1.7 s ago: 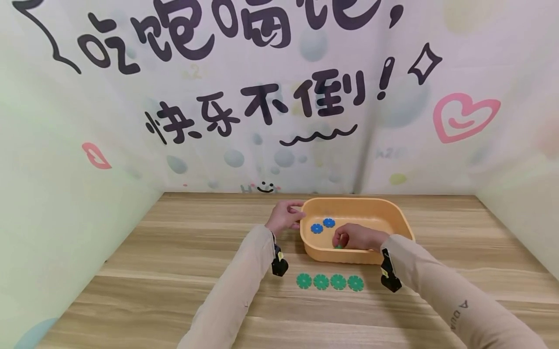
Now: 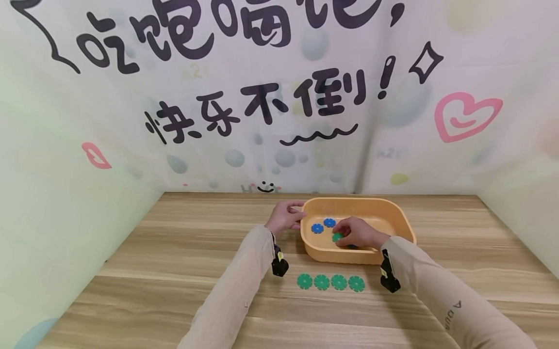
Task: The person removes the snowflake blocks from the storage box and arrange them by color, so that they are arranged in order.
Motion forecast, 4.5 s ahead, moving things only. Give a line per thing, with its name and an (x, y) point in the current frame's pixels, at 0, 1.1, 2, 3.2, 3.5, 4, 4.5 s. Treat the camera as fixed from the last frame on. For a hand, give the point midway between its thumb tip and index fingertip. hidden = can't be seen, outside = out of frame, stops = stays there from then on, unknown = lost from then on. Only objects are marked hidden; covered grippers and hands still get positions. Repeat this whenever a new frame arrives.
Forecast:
green snowflake block: (337, 238) (341, 234) (369, 276) (374, 285) stops
right hand: (333, 239) (340, 231) (366, 270) (369, 280) (369, 280) (373, 276) (360, 242)

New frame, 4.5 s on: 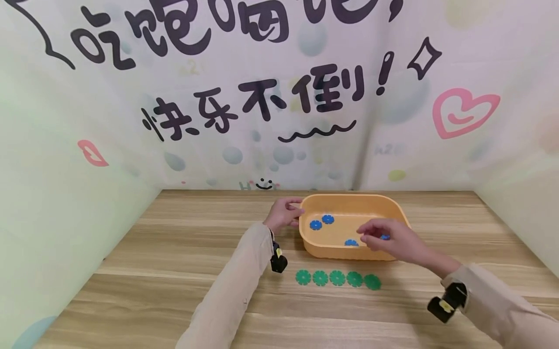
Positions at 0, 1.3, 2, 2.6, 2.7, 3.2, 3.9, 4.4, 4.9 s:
blue snowflake block: (351, 242) (349, 243) (350, 242) (350, 240) (349, 239) (351, 227) (323, 280) (309, 287) (304, 294)
right hand: (358, 238) (346, 239) (349, 244) (349, 238) (350, 235) (349, 223) (319, 275) (307, 284) (303, 290)

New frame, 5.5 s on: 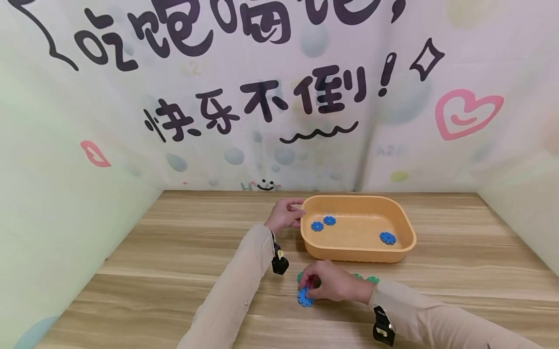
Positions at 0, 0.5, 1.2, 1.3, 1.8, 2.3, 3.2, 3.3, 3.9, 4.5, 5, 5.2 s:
blue snowflake block: (387, 238) (387, 238) (387, 238) (387, 238) (387, 238) (385, 241) (375, 239) (373, 238) (363, 236) (353, 235) stops
right hand: (303, 293) (304, 287) (341, 213) (349, 212) (368, 221) (369, 229) (369, 239) (366, 238) (352, 233) stops

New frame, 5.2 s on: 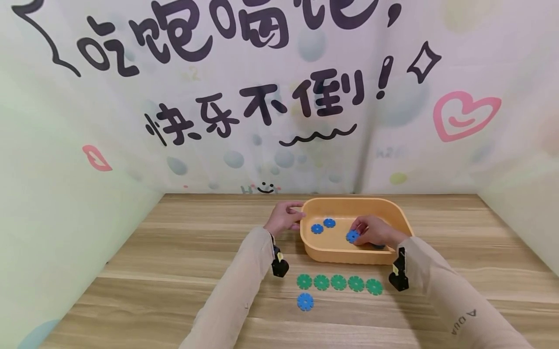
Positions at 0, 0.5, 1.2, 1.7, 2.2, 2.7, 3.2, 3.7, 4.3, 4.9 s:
blue snowflake block: (353, 236) (350, 234) (334, 262) (327, 295) (325, 301) stops
right hand: (351, 237) (351, 231) (334, 258) (326, 291) (325, 295) (325, 295) (326, 294) (333, 257) (358, 223) (366, 226)

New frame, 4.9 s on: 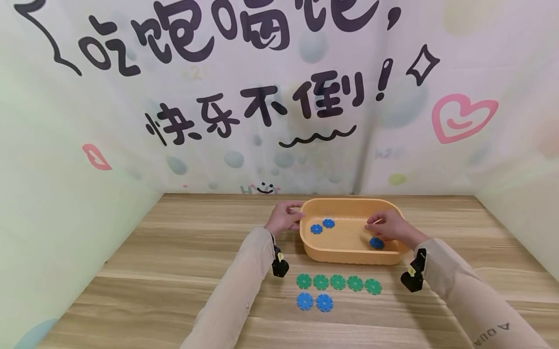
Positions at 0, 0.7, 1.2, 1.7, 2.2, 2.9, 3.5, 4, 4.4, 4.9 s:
blue snowflake block: (376, 243) (366, 244) (353, 242) (348, 241) (349, 241) (348, 235) (348, 241) (343, 272) (340, 291) (343, 301)
right hand: (365, 227) (361, 237) (351, 237) (346, 242) (348, 241) (349, 231) (349, 239) (342, 269) (339, 285) (341, 295)

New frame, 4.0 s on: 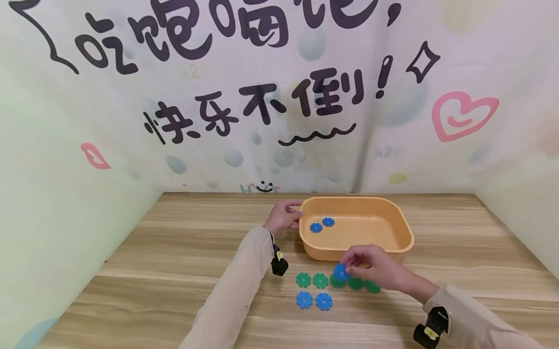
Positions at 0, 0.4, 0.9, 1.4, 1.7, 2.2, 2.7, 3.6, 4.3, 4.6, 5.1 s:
blue snowflake block: (342, 271) (340, 290) (342, 300) stops
blue snowflake block: (328, 222) (328, 222) (328, 222) (328, 222) (328, 222) (328, 222) (328, 222) (327, 222) (326, 229) (324, 231) (325, 235)
right hand: (342, 268) (339, 284) (340, 294) (340, 294) (342, 285) (340, 232) (328, 210) (325, 215) (324, 227) (322, 231) (324, 236)

